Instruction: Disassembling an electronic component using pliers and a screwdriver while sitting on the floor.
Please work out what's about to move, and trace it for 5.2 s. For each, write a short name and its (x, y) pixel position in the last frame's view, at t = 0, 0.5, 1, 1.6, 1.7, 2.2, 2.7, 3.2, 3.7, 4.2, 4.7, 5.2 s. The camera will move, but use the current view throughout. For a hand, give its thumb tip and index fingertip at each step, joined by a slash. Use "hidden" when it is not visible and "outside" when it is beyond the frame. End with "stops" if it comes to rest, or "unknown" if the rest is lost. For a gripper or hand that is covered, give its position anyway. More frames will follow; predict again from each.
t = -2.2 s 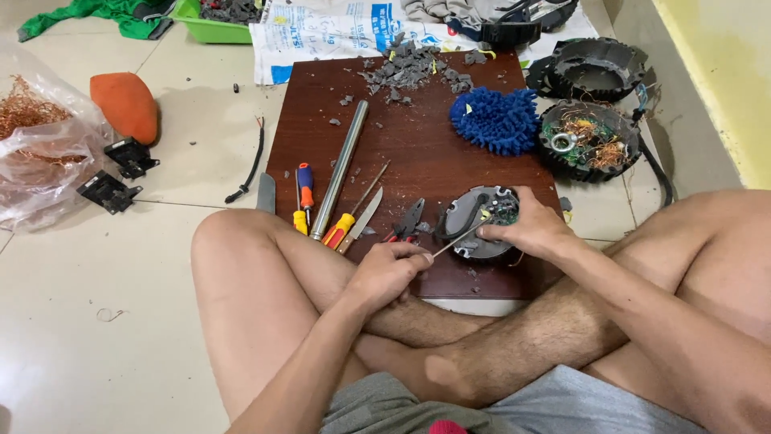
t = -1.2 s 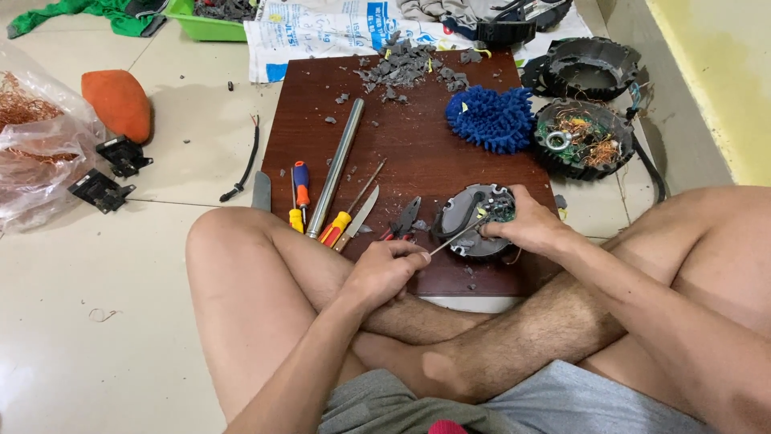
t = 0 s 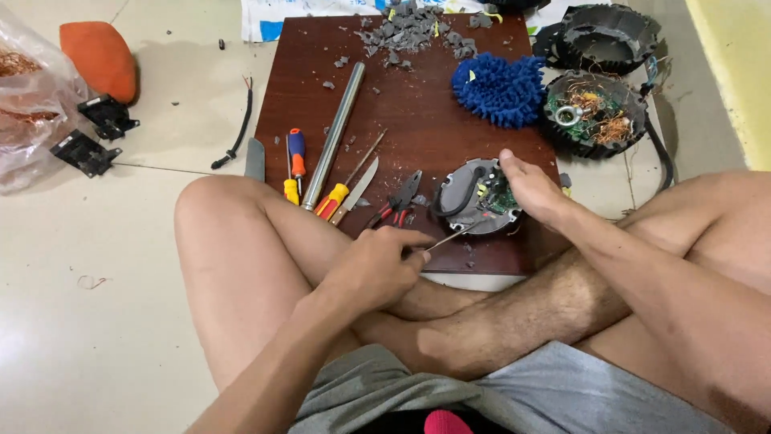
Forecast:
round grey motor housing with circuit board: (477, 198) (479, 198) (483, 198) (470, 200) (463, 189) (487, 191) (491, 189) (492, 191) (500, 205) (499, 185) stops
long screwdriver with dark blue handle: (429, 247) (443, 234) (460, 227) (464, 236) (465, 237) (468, 244) (479, 255) (453, 261) (456, 278) (449, 255) (451, 251) (461, 243)
left hand: (423, 258)/(426, 244) (442, 244)/(447, 236) (445, 236)/(449, 231) (548, 217)/(532, 192) (525, 212)/(512, 197) (460, 257)/(464, 243) (475, 264)/(480, 245) (458, 278)/(462, 248) (453, 301)/(458, 272) (448, 268)/(444, 247) (450, 263)/(451, 246) (459, 253)/(463, 239)
right hand: (504, 153)/(507, 160) (505, 153)/(507, 156) (506, 154)/(508, 158) (488, 163)/(473, 167) (492, 158)/(479, 165) (522, 152)/(517, 159) (527, 153)/(525, 159) (510, 160)/(540, 143) (480, 177)/(505, 170) (495, 165)/(527, 150) (496, 165)/(513, 151) (492, 168)/(507, 154)

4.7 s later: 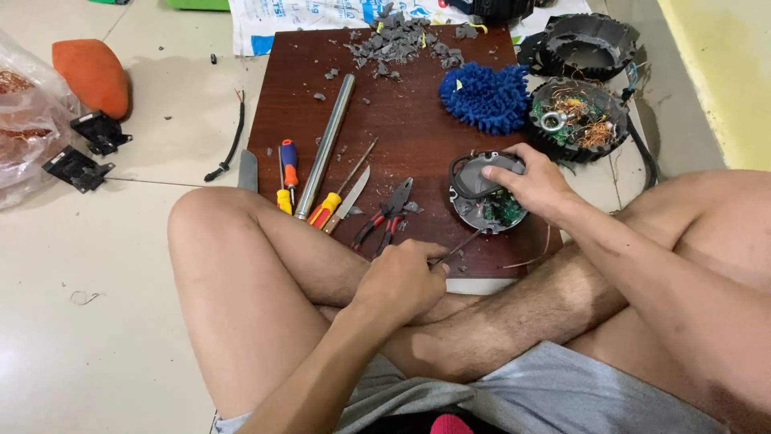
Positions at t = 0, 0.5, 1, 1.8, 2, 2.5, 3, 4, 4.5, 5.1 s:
long screwdriver with dark blue handle: (443, 257) (453, 249) hidden hidden hidden (467, 246) (451, 231) (436, 239) (430, 242) (441, 242)
left hand: (443, 268)/(443, 252) (451, 258)/(455, 245) (458, 254)/(450, 244) (471, 233)/(466, 228) (522, 242)/(505, 231) (462, 279)/(458, 247) (435, 260)/(436, 252) (468, 244)/(469, 241) (424, 248)/(428, 235) (424, 251)/(434, 241)

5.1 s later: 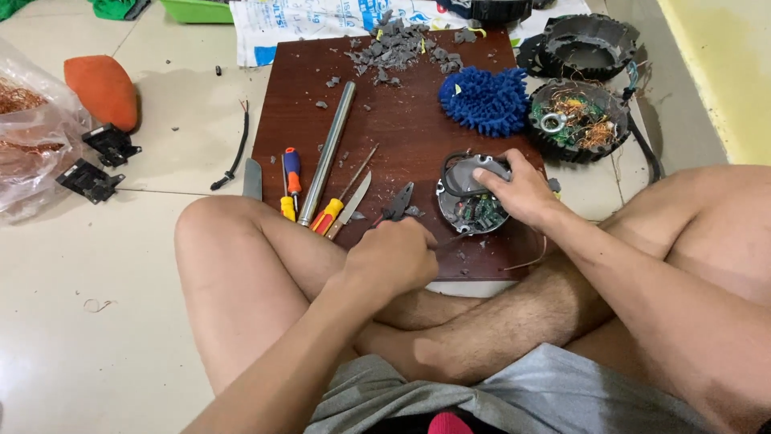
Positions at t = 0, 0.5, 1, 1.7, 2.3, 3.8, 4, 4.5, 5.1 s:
round grey motor housing with circuit board: (475, 194) (475, 186) (485, 176) (493, 177) (494, 145) (506, 114) (518, 147) (493, 183) (484, 200)
long screwdriver with dark blue handle: (438, 246) (453, 238) (466, 231) (463, 244) (435, 259) (424, 227) (418, 216) (372, 188) (421, 244)
red and black pliers: (395, 209) (395, 209) (395, 209) (395, 209) (395, 209) (382, 201) (374, 202) (338, 185) (332, 195)
steel tube: (326, 153) (326, 153) (326, 153) (326, 153) (326, 153) (326, 153) (326, 153) (318, 144) (311, 146)
knife with wooden handle: (351, 205) (351, 205) (351, 205) (351, 205) (351, 205) (351, 205) (351, 205) (318, 198) (311, 197)
yellow and red screwdriver: (340, 199) (340, 199) (340, 199) (340, 199) (340, 199) (340, 199) (340, 199) (309, 187) (302, 188)
small yellow-handled screwdriver: (287, 201) (287, 201) (287, 201) (287, 201) (287, 201) (287, 201) (287, 201) (266, 194) (255, 196)
left hand: (422, 255)/(432, 246) (469, 241)/(461, 236) (465, 256)/(461, 248) (460, 255)/(456, 247) (428, 264)/(432, 253) (407, 238)/(407, 241) (399, 236)/(401, 224) (360, 202)/(359, 197) (423, 250)/(418, 235)
right hand: (476, 172)/(498, 163) (475, 167)/(495, 157) (487, 155)/(513, 142) (498, 157)/(516, 153) (494, 166)/(513, 143) (522, 105)/(539, 105) (540, 130)/(541, 138) (511, 166)/(525, 168) (495, 206)/(507, 175)

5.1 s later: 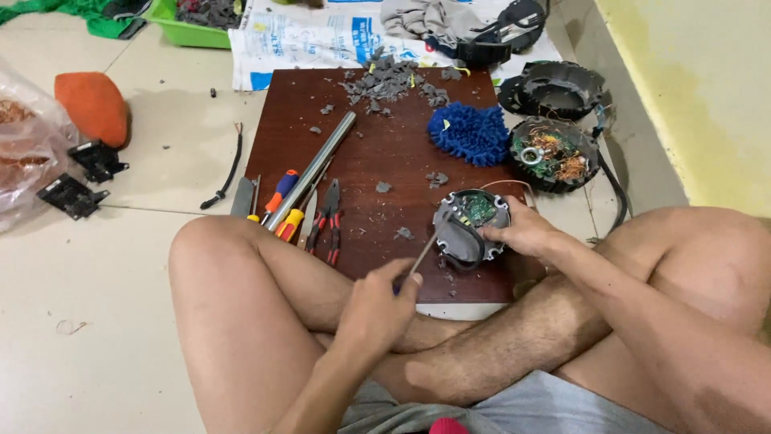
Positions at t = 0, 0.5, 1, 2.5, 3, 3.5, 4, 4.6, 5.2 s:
round grey motor housing with circuit board: (471, 227) (469, 236) (469, 236) (472, 232) (479, 243) (482, 232) stops
long screwdriver with dark blue handle: (414, 268) (444, 261) (451, 260) (481, 248) (486, 250) (492, 251) (477, 257) (459, 264) hidden
left hand: (417, 273)/(411, 258) (441, 268)/(442, 254) (446, 268)/(450, 256) (484, 282)/(476, 279) (460, 251)/(455, 262) (496, 280)/(494, 283) (505, 268)/(497, 258) (457, 283)/(461, 267) (471, 269)/(469, 263)
right hand: (482, 233)/(493, 204) (478, 241)/(495, 216) (479, 242)/(490, 221) (487, 241)/(501, 217) (490, 250)/(491, 226) (500, 240)/(517, 217) (500, 254)/(516, 214) (490, 243)/(508, 222) (491, 244)/(505, 220)

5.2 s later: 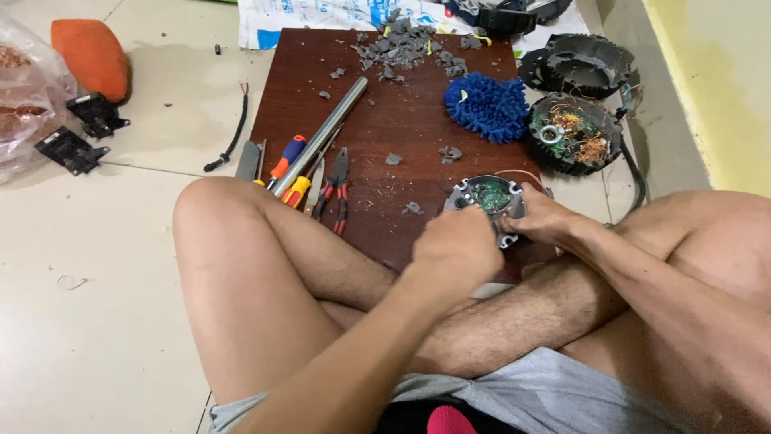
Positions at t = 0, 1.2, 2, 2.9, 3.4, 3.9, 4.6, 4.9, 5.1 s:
round grey motor housing with circuit board: (484, 212) (475, 221) (479, 201) (498, 202) (491, 206) (493, 198) (494, 195) (483, 201) (486, 202)
long screwdriver with dark blue handle: hidden (433, 271) (445, 253) (457, 255) stops
left hand: (481, 246)/(478, 240) (436, 283)/(432, 266) (447, 263)/(449, 247) (454, 266)/(455, 255) (454, 265)/(457, 256) (532, 274)/(525, 268) (458, 285)/(460, 260) (498, 288)/(496, 276) (524, 281)/(515, 274)
right hand: (498, 224)/(514, 200) (474, 189)/(485, 188) (490, 195)/(521, 167) (497, 177)/(529, 171) (494, 179)/(510, 174) (494, 166)/(511, 167) (494, 161)/(506, 170) (488, 168)/(501, 174) (486, 166)/(492, 175)

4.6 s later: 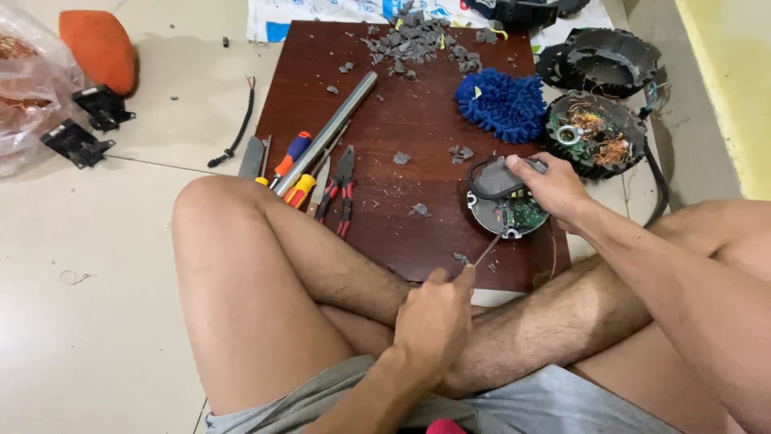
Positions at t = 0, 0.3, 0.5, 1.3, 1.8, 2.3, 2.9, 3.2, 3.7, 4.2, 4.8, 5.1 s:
round grey motor housing with circuit board: (508, 199) (496, 204) (500, 206) (497, 205) (497, 202) (500, 196) (499, 197) (497, 194) (494, 202) (496, 210) stops
long screwdriver with dark blue handle: (475, 265) (473, 263) (472, 262) (469, 257) (465, 253) (462, 253) (413, 213) (424, 208) (426, 218) (428, 215) (429, 218) (425, 208)
left hand: (468, 295)/(471, 268) (512, 301)/(510, 287) (540, 294)/(530, 285) (451, 289)/(455, 283) (457, 276)/(462, 255) (457, 272)/(459, 251) (412, 241)/(405, 217) (425, 244)/(417, 228) (423, 228)/(424, 228) (441, 281)/(441, 259) (439, 282)/(438, 261) (425, 253)/(428, 239)
right hand: (510, 162)/(522, 172) (503, 170)/(517, 177) (501, 168)/(507, 178) (514, 165)/(527, 174) (518, 165)/(537, 169) (512, 219)/(519, 197) (519, 210)/(517, 210) (519, 210)/(504, 196) (506, 223)/(506, 206) (492, 232)/(513, 215) (488, 241)/(513, 219) (497, 226)/(506, 211)

